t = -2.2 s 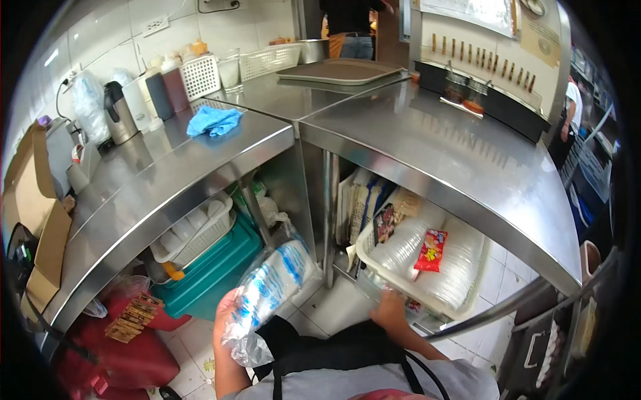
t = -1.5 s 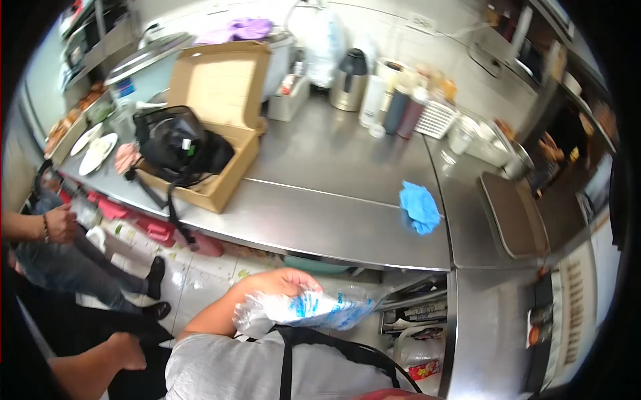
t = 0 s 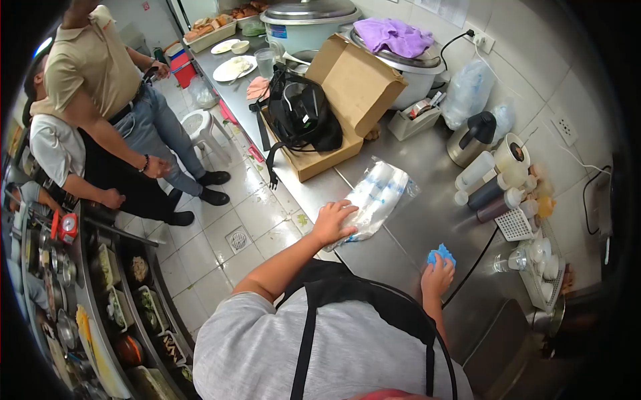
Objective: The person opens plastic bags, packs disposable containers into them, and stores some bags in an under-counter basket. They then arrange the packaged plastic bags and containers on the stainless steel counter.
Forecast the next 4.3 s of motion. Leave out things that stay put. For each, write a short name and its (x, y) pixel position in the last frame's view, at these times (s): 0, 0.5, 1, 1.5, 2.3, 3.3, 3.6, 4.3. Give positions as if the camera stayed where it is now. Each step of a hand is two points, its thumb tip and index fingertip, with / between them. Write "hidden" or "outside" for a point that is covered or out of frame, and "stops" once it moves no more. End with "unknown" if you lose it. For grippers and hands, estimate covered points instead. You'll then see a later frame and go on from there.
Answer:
left hand: (354, 229)/(356, 209) (355, 192)/(352, 193) (339, 186)/(337, 186) (339, 183)/(338, 183) (339, 181)/(338, 182) (338, 178)/(338, 180) (335, 181)/(334, 181) (334, 182)/(333, 181)
right hand: (432, 265)/(439, 253) (437, 263)/(443, 254) (473, 144)/(475, 139) (434, 102)/(439, 108) (455, 128)/(460, 127) (471, 65)/(487, 65) (478, 76)/(490, 70) (481, 82)/(483, 81)

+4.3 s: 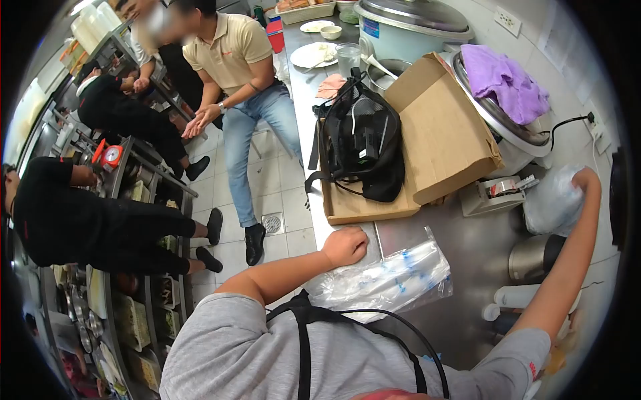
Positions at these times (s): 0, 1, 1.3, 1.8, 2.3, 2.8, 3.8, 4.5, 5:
blue cleaning cloth: (421, 370) (421, 370) (421, 370) (421, 370) (421, 370) (421, 370) (421, 370) (418, 382) outside
large plastic bag of disposable containers: (554, 201) (564, 209) (520, 258) (508, 270) (501, 275) (498, 270) (472, 335) (482, 323) (478, 348)
left hand: (363, 245)/(362, 244) (360, 245)/(360, 244) (360, 245)/(360, 244) (359, 247)/(359, 245) (356, 250)/(356, 248) (363, 249)/(363, 246) (362, 252)/(361, 248) (379, 238)/(375, 234) (478, 338)/(494, 305)
right hand: (581, 188)/(583, 187) (609, 195)/(608, 180) (563, 244)/(564, 226) (546, 269)/(551, 251) (542, 274)/(549, 258) (543, 278)/(545, 265) (491, 380)/(507, 346) (405, 396)/(421, 391) (415, 375)/(458, 351)

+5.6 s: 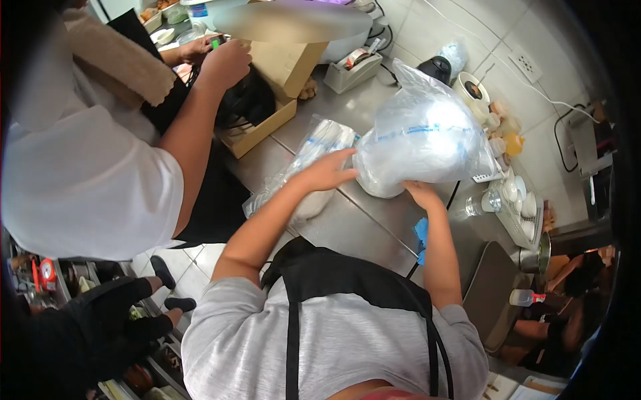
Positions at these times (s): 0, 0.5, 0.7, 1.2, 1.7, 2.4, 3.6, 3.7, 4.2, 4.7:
flat pack of clear plastic bags with blue print: (319, 155) (334, 177) (336, 172) (329, 215) hidden hidden hidden hidden hidden (366, 206)
large plastic bag of disposable containers: (416, 138) (439, 140) stops
single clear plastic bag: hidden hidden hidden (385, 184) (333, 187) (328, 194) (309, 181) (305, 185) (351, 176) (386, 85)
left hand: (354, 174)/(354, 151) (324, 201)/(320, 199) (330, 196)/(329, 200) (317, 202)/(315, 189) (325, 169)/(337, 167) (318, 176)/(323, 165) (283, 189)/(325, 184) (317, 200)/(349, 197) (325, 159)/(354, 163) (393, 38)/(428, 54)
right hand: (401, 182)/(405, 175) (343, 249)/(339, 235) (335, 240)/(338, 210) (461, 193)/(458, 179) (350, 243)/(347, 228) (350, 217)/(348, 218) (369, 208)/(356, 211) (359, 211)/(348, 217) (471, 198)/(460, 210) (522, 142)/(505, 120)

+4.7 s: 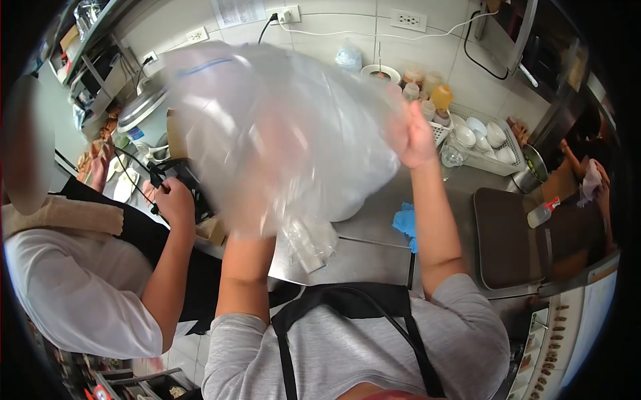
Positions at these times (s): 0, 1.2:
single clear plastic bag: (280, 135) (356, 164)
left hand: (257, 101)/(289, 93) (257, 205)/(258, 202)
right hand: (413, 99)/(385, 93) (399, 228)/(403, 219)

